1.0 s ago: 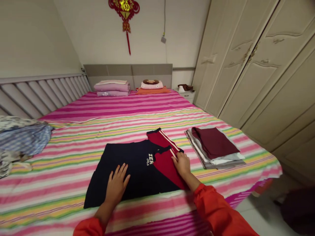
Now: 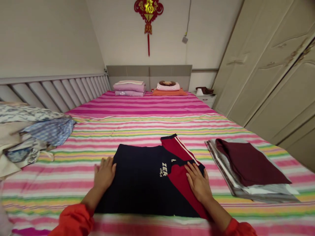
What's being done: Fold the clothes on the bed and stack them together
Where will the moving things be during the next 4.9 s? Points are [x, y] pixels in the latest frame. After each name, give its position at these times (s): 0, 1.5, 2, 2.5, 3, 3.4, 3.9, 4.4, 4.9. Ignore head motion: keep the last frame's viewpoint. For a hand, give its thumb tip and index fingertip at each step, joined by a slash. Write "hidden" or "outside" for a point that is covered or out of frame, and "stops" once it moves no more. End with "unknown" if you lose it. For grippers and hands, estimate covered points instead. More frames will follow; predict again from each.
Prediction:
navy and red T-shirt: [153, 180] [154, 181] [158, 183] [154, 188] [154, 189] [154, 188] [156, 185] [154, 184] [153, 188]
left hand: [116, 166]/[116, 159] [139, 158]/[140, 151] [134, 154]/[133, 143] [115, 161]/[119, 162] [105, 176]/[116, 171] [159, 164]/[161, 156] [121, 162]/[120, 155] [141, 173]/[139, 163] [198, 224]/[175, 177]
right hand: [188, 174]/[184, 166] [174, 139]/[175, 138] [187, 165]/[186, 166] [198, 180]/[194, 179] [204, 196]/[197, 194] [171, 167]/[170, 157] [174, 172]/[177, 161] [191, 182]/[202, 174] [185, 178]/[186, 175]

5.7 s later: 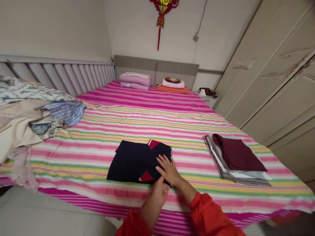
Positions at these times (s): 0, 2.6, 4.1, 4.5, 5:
navy and red T-shirt: [143, 162] [155, 167] [145, 162] [143, 165] [143, 167]
left hand: [168, 174]/[169, 175] [160, 161]/[166, 159] [158, 154]/[162, 150] [143, 151]/[143, 145] [137, 154]/[137, 148]
right hand: [156, 167]/[155, 159] [172, 153]/[175, 151] [134, 190]/[130, 180] [142, 176]/[137, 172] [148, 159]/[154, 148]

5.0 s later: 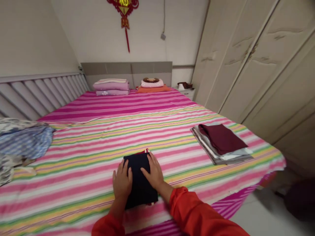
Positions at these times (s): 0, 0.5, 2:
navy and red T-shirt: [139, 179] [142, 182] [221, 136]
left hand: [129, 168]/[128, 160] [130, 171]/[127, 163] [148, 166]/[143, 160]
right hand: [142, 169]/[146, 156] [147, 182]/[147, 170] [224, 127]/[223, 124]

